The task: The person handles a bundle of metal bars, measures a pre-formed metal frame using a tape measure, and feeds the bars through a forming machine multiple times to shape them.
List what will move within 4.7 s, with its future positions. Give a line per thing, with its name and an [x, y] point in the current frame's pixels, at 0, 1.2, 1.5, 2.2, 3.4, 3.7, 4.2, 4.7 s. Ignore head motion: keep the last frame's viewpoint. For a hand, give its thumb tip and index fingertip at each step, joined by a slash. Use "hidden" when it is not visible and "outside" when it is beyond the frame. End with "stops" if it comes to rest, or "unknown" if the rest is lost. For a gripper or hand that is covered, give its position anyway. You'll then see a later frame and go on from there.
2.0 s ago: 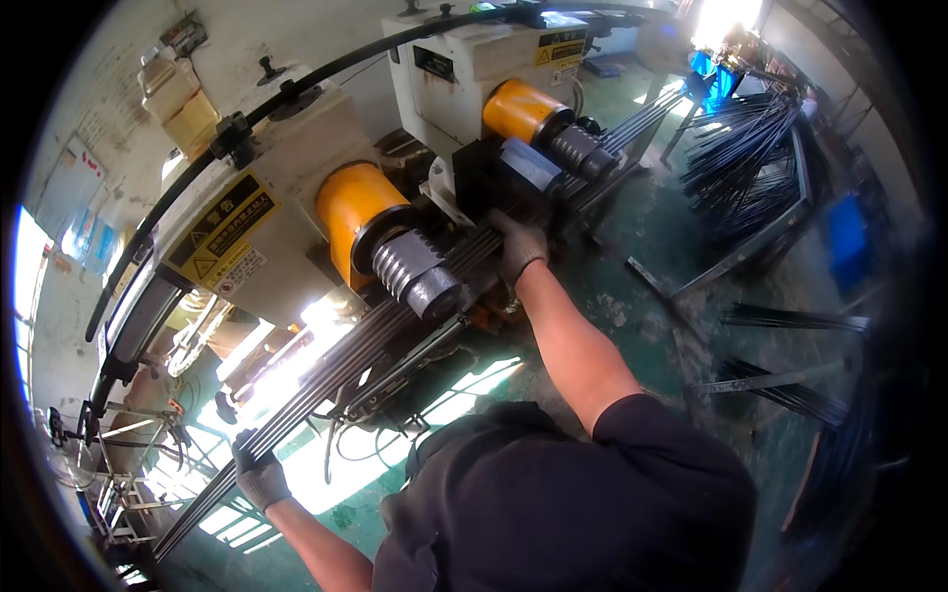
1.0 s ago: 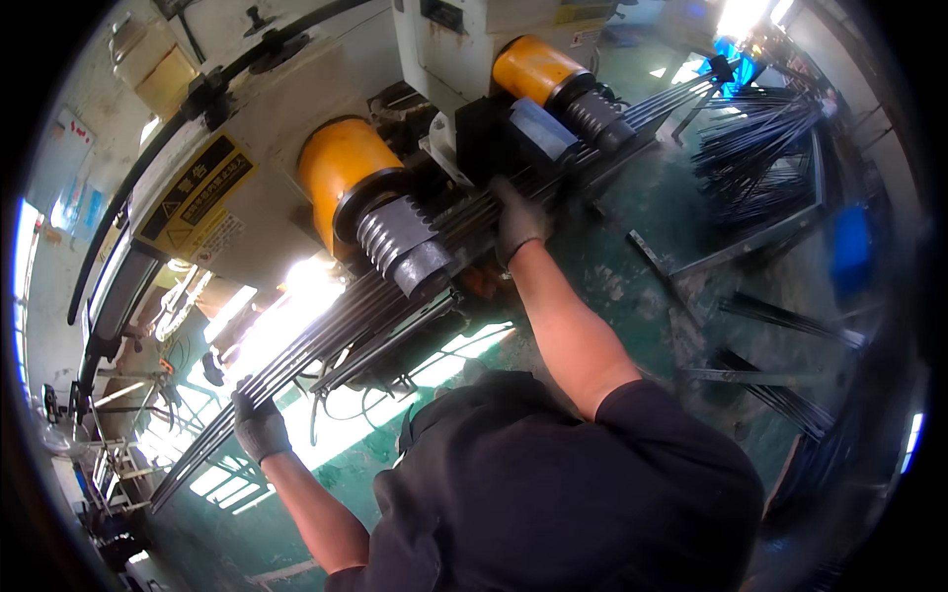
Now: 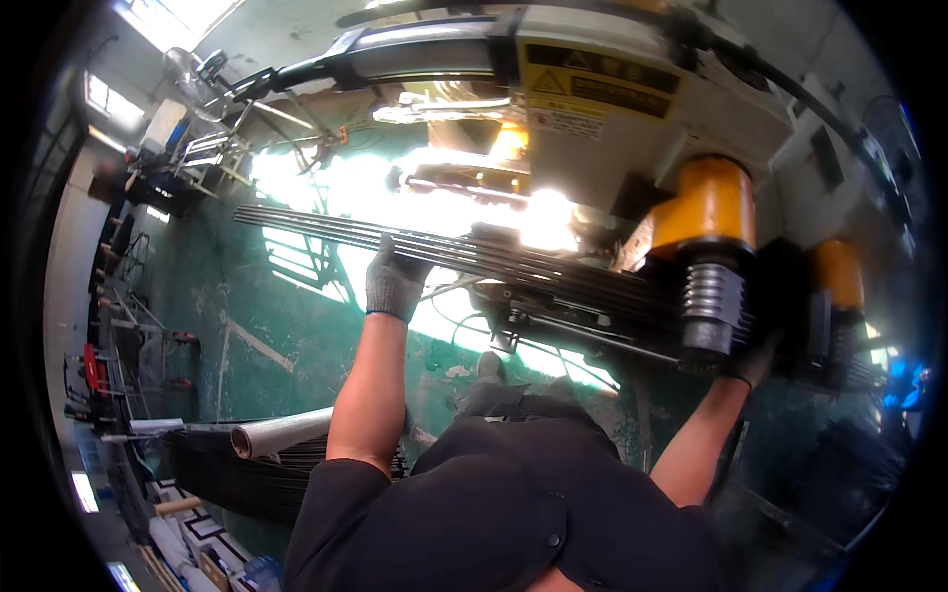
bundle of dark metal bars: [741, 323] [264, 191] [261, 193] [583, 265] [741, 317] [741, 317] [736, 306] [716, 288]
left hand: [382, 235]/[402, 228] [247, 218]/[251, 213] [244, 216]/[251, 207] [253, 237]/[269, 234] [509, 325]/[509, 316] [490, 349]/[487, 345] [457, 297]/[454, 298] [355, 151]/[358, 142]
right hand: [776, 326]/[763, 307] [643, 392]/[641, 398] [638, 395]/[637, 403] [615, 414]/[626, 419] [670, 430]/[665, 434] [706, 388]/[699, 383] [775, 297]/[769, 290] [766, 285]/[759, 283]

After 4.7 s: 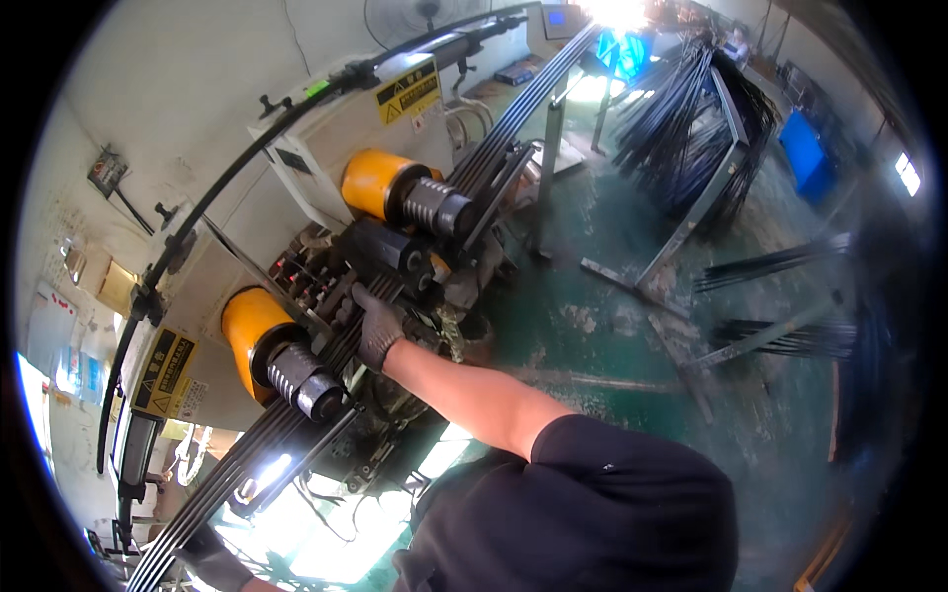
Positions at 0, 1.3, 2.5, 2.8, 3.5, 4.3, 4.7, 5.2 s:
bundle of dark metal bars: [353, 329] [350, 335] [358, 324] [349, 337] [359, 337] [374, 338] [555, 336] [796, 340]
left hand: [175, 524]/[172, 518] [122, 253]/[111, 230] [91, 233]/[90, 216] [83, 287]/[79, 268] [102, 337]/[95, 318] [96, 321]/[84, 302] [304, 326]/[273, 302] [567, 415]/[558, 408]
right hand: [354, 283]/[349, 291] [352, 284]/[343, 299] [344, 289]/[340, 299] [352, 291]/[347, 294] [364, 313]/[361, 304] [370, 306]/[365, 302] [536, 324]/[535, 326] [807, 322]/[801, 329]

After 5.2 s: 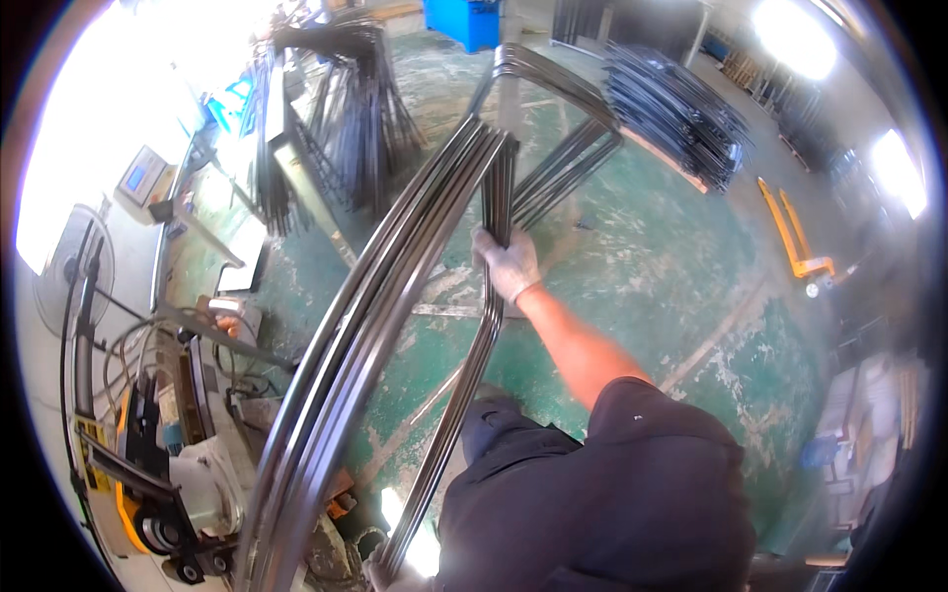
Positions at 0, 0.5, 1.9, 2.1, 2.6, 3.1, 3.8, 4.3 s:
bundle of dark metal bars: [496, 252] [555, 138] hidden hidden hidden hidden hidden hidden
left hand: [374, 535]/[371, 528] [476, 386]/[475, 381] outside outside outside outside outside outside
right hand: [478, 233]/[481, 244] [549, 131]/[555, 133] [479, 365]/[471, 361] [457, 448]/[447, 442] outside outside outside outside

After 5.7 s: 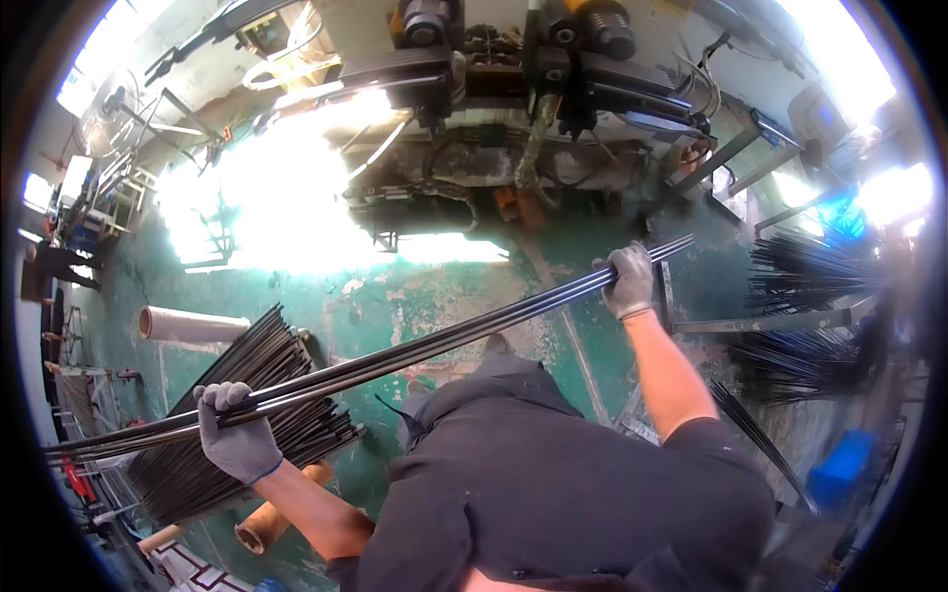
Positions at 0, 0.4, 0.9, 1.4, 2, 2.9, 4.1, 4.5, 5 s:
bundle of dark metal bars: [430, 346] [451, 244] [422, 126] [446, 81] [494, 73] [485, 70] [430, 53] [441, 68] [402, 71]
left hand: [202, 404]/[199, 394] [177, 264]/[176, 253] [192, 161]/[201, 141] [255, 121]/[266, 122] [281, 107]/[289, 105] [281, 100]/[289, 96] [234, 122]/[249, 113] [159, 169]/[172, 169] [153, 169]/[158, 165]
right hand: [610, 264]/[616, 264] [647, 227]/[644, 215] [574, 124]/[575, 122] [500, 62]/[504, 61] [522, 47]/[535, 65] [498, 61]/[507, 65] [504, 51]/[514, 42] [544, 145]/[537, 148] [505, 210]/[492, 218]

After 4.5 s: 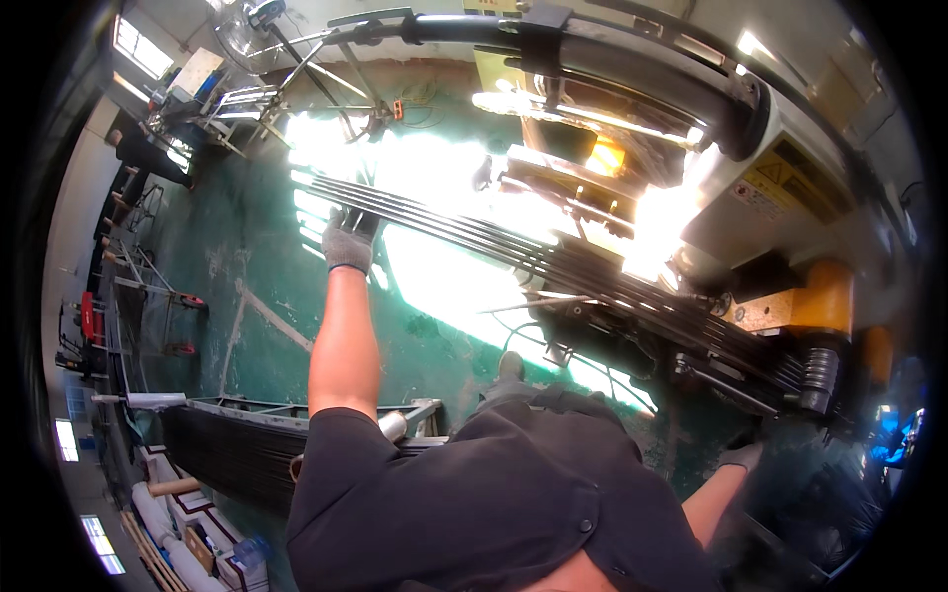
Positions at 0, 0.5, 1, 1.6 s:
bundle of dark metal bars: [770, 363] [749, 353] [750, 364] [780, 384]
left hand: [328, 211]/[346, 210] [309, 182]/[319, 177] [312, 180]/[326, 176] [327, 219]/[346, 216]
right hand: [767, 428]/[760, 419] [710, 462]/[696, 456] [708, 445]/[699, 451] [708, 435]/[703, 440]

